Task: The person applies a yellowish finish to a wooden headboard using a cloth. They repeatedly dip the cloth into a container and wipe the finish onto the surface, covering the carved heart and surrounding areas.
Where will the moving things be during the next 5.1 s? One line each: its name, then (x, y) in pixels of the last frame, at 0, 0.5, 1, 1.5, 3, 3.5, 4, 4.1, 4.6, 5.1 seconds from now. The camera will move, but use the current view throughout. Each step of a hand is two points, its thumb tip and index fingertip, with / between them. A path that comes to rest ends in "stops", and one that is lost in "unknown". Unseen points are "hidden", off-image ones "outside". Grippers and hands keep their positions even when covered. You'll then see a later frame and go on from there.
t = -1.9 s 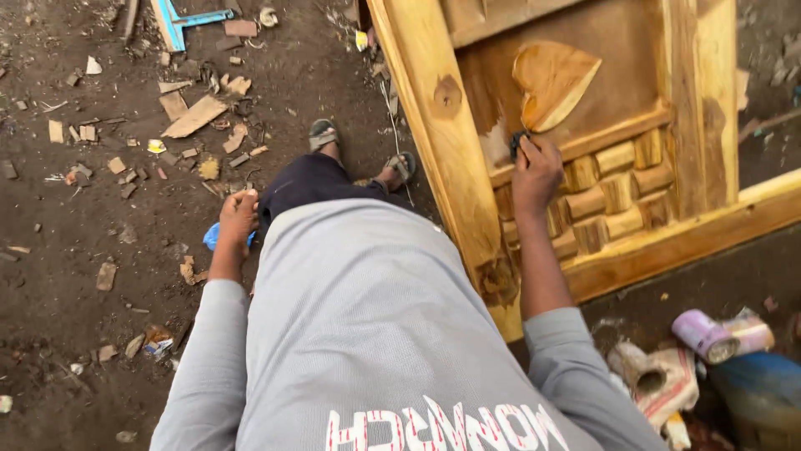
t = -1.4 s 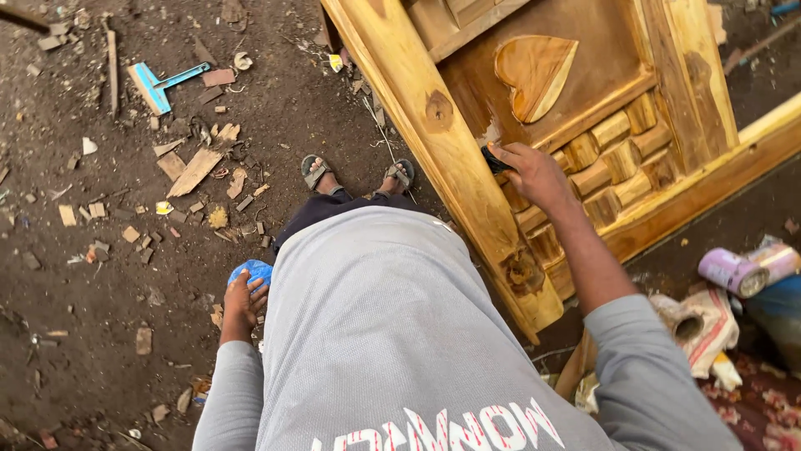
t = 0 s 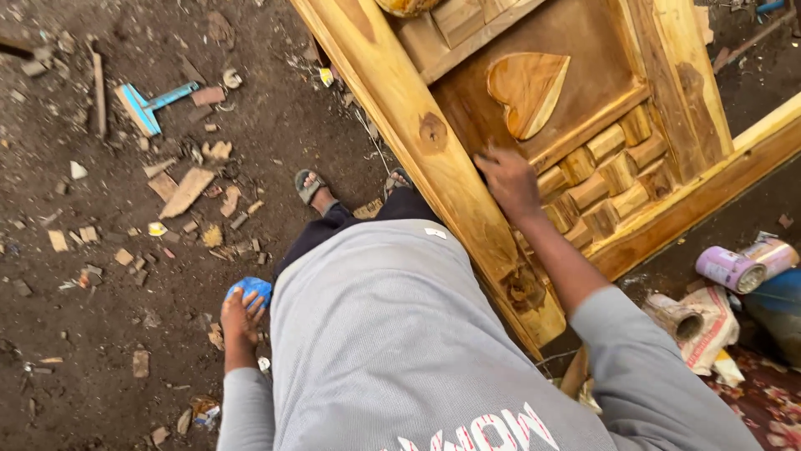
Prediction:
dark wadded cloth: (486, 163) (496, 163) (516, 154) (539, 129) (465, 89) (488, 99) (470, 81) (475, 57) (501, 38) (493, 106)
left hand: (240, 285)/(243, 286) (235, 278)/(239, 279) (235, 268)/(241, 269) (233, 270)/(236, 272) (249, 264)/(256, 264) (258, 284)/(267, 285) (235, 261)/(244, 264) (232, 254)/(241, 256) (257, 288)/(266, 291) (230, 241)/(239, 243)
right hand: (482, 161)/(475, 156) (499, 159)/(496, 156) (522, 159)/(520, 149) (538, 139)/(543, 135) (477, 99)/(471, 87) (497, 109)/(495, 103) (480, 82)/(479, 74) (480, 69)/(482, 58) (501, 31)/(504, 19) (498, 113)/(491, 102)

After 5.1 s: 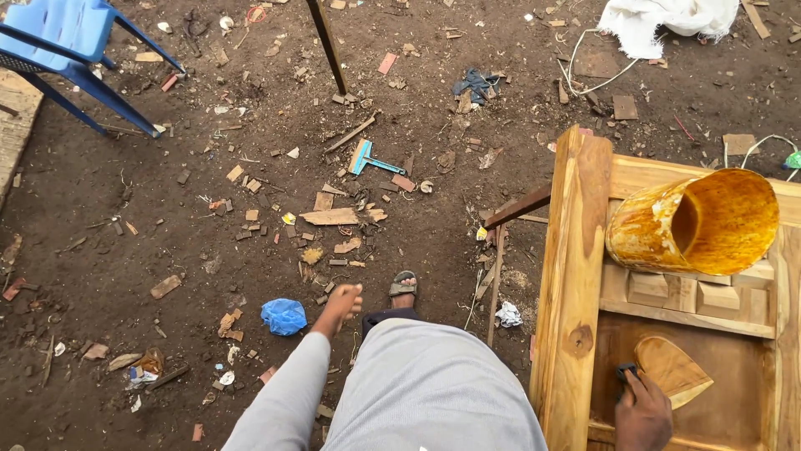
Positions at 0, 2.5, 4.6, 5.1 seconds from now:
left hand: (363, 283)/(360, 289) (575, 260)/(575, 261) (416, 108)/(415, 120) (692, 204)/(659, 204)

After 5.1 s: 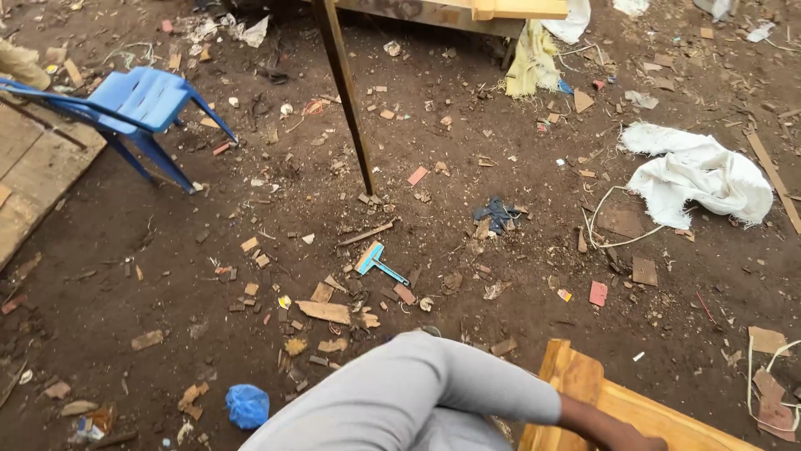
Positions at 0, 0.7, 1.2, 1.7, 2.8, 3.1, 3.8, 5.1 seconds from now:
dark wadded cloth: hidden outside outside outside (609, 445) (618, 417) (593, 395) (573, 419)
yellow-stained plastic container: outside outside (614, 437) (589, 446) outside (585, 442) (565, 448) (575, 450)
left hand: outside outside (586, 433)/(577, 391) (570, 418)/(598, 385) (570, 410)/(600, 370) (555, 423)/(562, 373) (530, 438)/(526, 376) (549, 447)/(548, 379)

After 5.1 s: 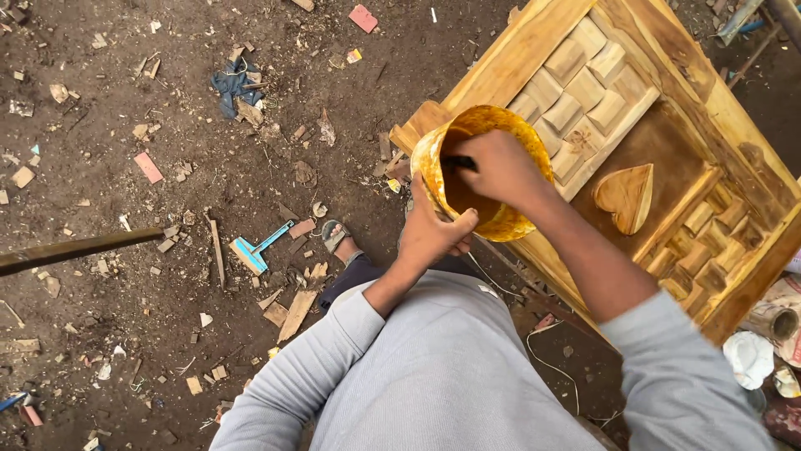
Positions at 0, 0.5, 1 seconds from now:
dark wadded cloth: (458, 163) (521, 168) (562, 155)
left hand: (472, 213)/(416, 170) (466, 211)/(419, 166) (453, 221)/(416, 172)
right hand: (466, 172)/(463, 161) (526, 186)/(525, 155) (581, 171)/(576, 146)

